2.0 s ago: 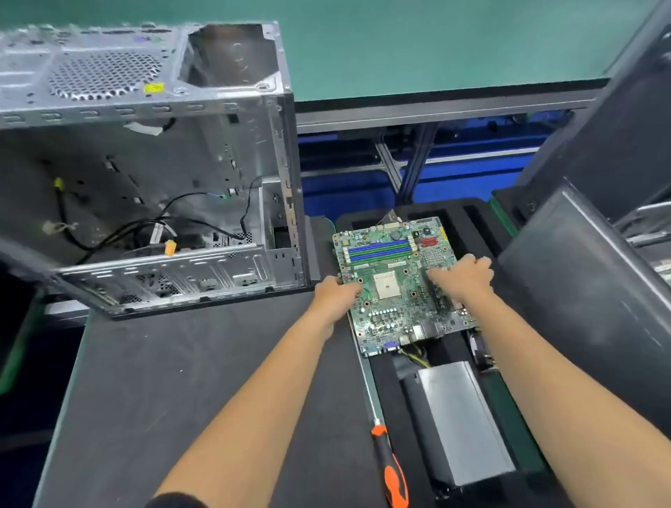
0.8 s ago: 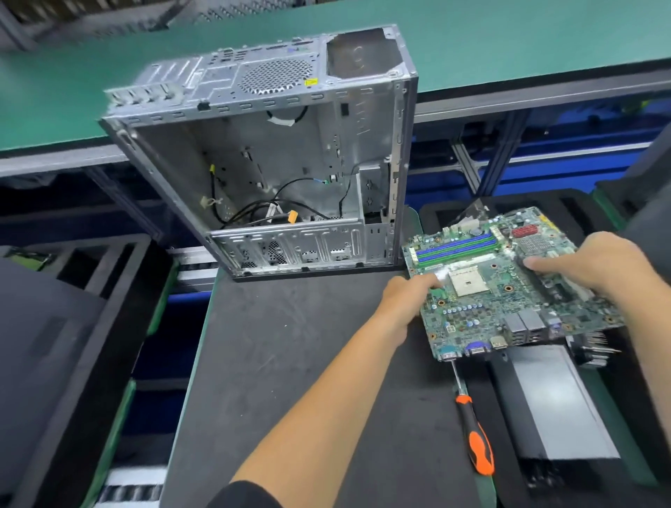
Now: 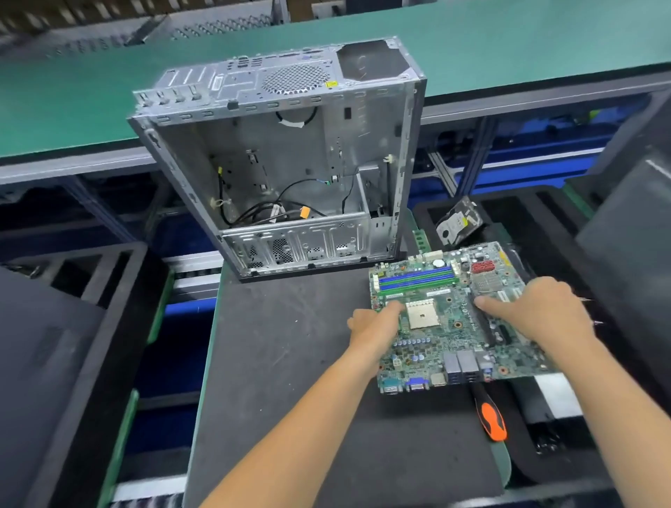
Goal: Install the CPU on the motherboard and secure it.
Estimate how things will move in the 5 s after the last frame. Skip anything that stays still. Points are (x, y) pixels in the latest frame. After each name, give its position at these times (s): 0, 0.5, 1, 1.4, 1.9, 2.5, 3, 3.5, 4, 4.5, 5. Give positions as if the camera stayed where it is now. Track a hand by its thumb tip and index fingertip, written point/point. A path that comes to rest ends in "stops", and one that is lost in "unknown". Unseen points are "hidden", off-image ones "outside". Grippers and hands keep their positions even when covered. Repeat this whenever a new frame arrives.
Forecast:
green motherboard: (457, 318) (353, 353) (335, 355) stops
square CPU chip: hidden (440, 289) (440, 289) (438, 283) (447, 281) (323, 346) (308, 359) (317, 347) (326, 336) (327, 353) (300, 359)
left hand: (399, 302)/(369, 311) (299, 334)/(279, 348) (275, 349)/(257, 359) (287, 332)/(288, 334) (283, 326)/(288, 329) (325, 364)/(316, 335) (315, 371)/(315, 336) (301, 346)/(302, 330) (324, 332)/(324, 333) (316, 339)/(308, 343) (292, 344)/(295, 347)
right hand: (474, 296)/(528, 316) (372, 336)/(411, 354) (391, 313)/(413, 315) (445, 288)/(437, 269) (453, 284)/(462, 283) (329, 354)/(328, 346) (318, 369)/(330, 358) (308, 320)/(315, 307) (330, 344)/(332, 320) (324, 370)/(318, 340) (304, 345)/(296, 356)

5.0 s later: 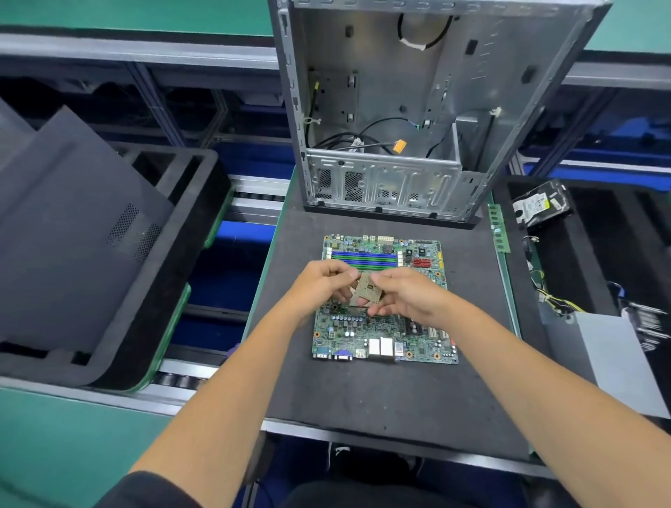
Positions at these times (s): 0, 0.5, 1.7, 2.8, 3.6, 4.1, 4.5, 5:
square CPU chip: (368, 287) (371, 282) (373, 251) (374, 244) (368, 248) (370, 250) stops
left hand: (357, 275)/(360, 278) (362, 267)/(365, 264) (354, 240)/(363, 241) (359, 256)/(357, 244) (368, 265)/(371, 232) (361, 255)/(364, 240) (360, 255)/(364, 240) (364, 257)/(370, 249)
right hand: (367, 278)/(357, 287) (374, 273)/(355, 276) (379, 255)/(361, 243) (381, 235)/(366, 236) (372, 241)/(367, 240) (379, 244)/(371, 242) (372, 269)/(369, 245) (362, 255)/(365, 233)

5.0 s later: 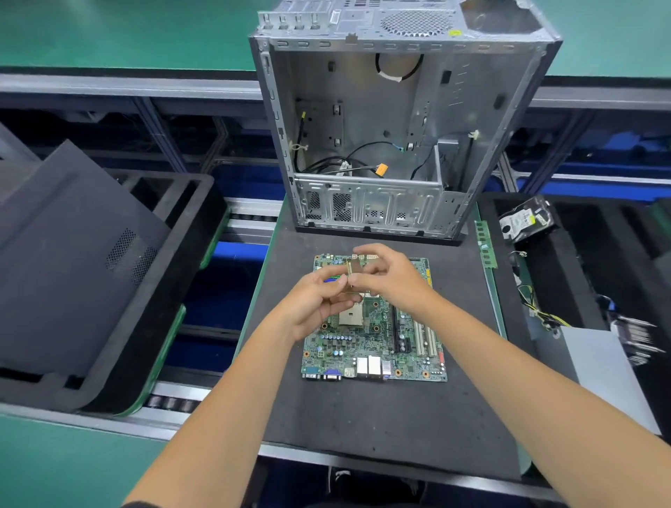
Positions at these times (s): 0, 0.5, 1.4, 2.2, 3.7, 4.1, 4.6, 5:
square CPU chip: (349, 273) (351, 288) (349, 309) stops
left hand: (349, 277)/(355, 269) (341, 290)/(348, 294) (339, 313)/(342, 302) (343, 318)/(341, 304) (349, 322)/(345, 305) (361, 319)/(336, 314) (356, 315)/(346, 297) (352, 306)/(338, 290)
right hand: (346, 275)/(349, 254) (346, 304)/(351, 282) (353, 317)/(351, 298) (354, 318)/(357, 303) (356, 319)/(364, 309) (361, 286)/(373, 299) (358, 309)/(370, 308) (352, 311)/(370, 316)

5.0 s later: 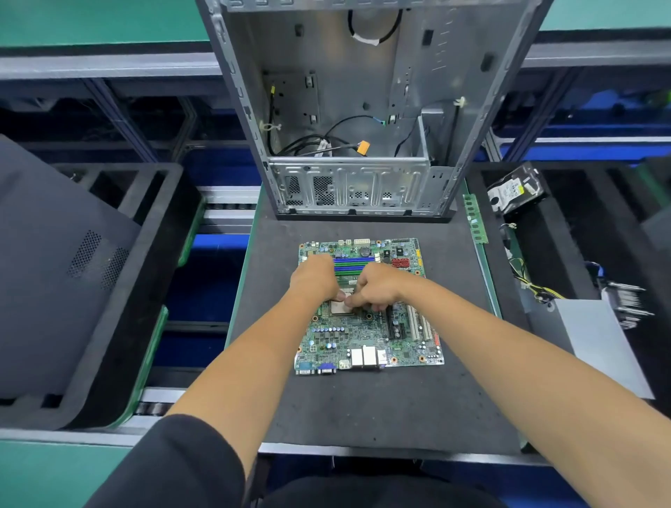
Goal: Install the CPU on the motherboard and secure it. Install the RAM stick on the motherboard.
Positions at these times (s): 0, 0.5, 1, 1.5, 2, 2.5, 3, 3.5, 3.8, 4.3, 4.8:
left hand: (342, 295)/(326, 279) (341, 296)/(325, 278) (341, 294)/(325, 275) (335, 285)/(324, 285) (334, 293)/(332, 292) (321, 279)/(323, 279) (347, 316)/(342, 295) (386, 260)/(375, 262) (415, 250)/(416, 252) (467, 236)/(466, 231) (467, 235)/(469, 236)
right hand: (342, 301)/(361, 304) (344, 318)/(364, 308) (346, 321)/(361, 300) (348, 297)/(358, 292) (345, 298)/(350, 298) (342, 307)/(346, 291) (371, 285)/(380, 293) (457, 249)/(456, 258) (495, 242)/(492, 246) (490, 220)/(496, 217) (478, 217)/(484, 215)

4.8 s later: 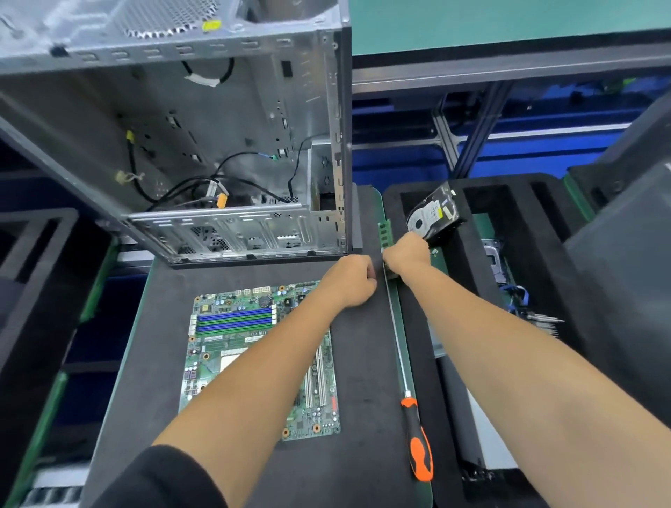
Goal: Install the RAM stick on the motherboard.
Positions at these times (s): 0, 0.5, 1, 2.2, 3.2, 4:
green RAM stick: (388, 246) (388, 269) (295, 312) (234, 277) (267, 280) (215, 302)
left hand: (369, 278)/(371, 278) (362, 253)/(351, 253) (268, 303)/(269, 304) (199, 309)/(189, 320) (191, 312)/(191, 318) (196, 296)/(196, 295)
right hand: (388, 252)/(396, 248) (395, 275)/(396, 277) (302, 318)/(301, 310) (240, 289)/(242, 285) (283, 300)/(280, 296) (223, 304)/(217, 296)

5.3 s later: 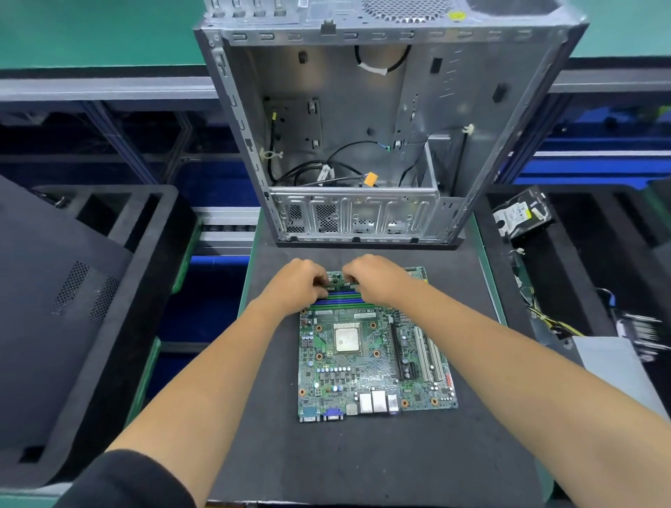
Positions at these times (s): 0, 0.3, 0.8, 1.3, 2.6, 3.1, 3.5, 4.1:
left hand: (326, 293)/(327, 286) (323, 288)/(323, 286) (322, 284)/(322, 282) (321, 282)/(320, 281) (318, 284)/(320, 280) (319, 283)/(319, 282) (317, 285)/(317, 287) (309, 278)/(313, 274)
right hand: (364, 280)/(354, 282) (361, 281)/(355, 280) (377, 283)/(376, 277) (378, 277)/(379, 278) (380, 278)/(384, 281) (382, 278)/(386, 283) (392, 283)/(381, 280) (383, 279)/(383, 282)

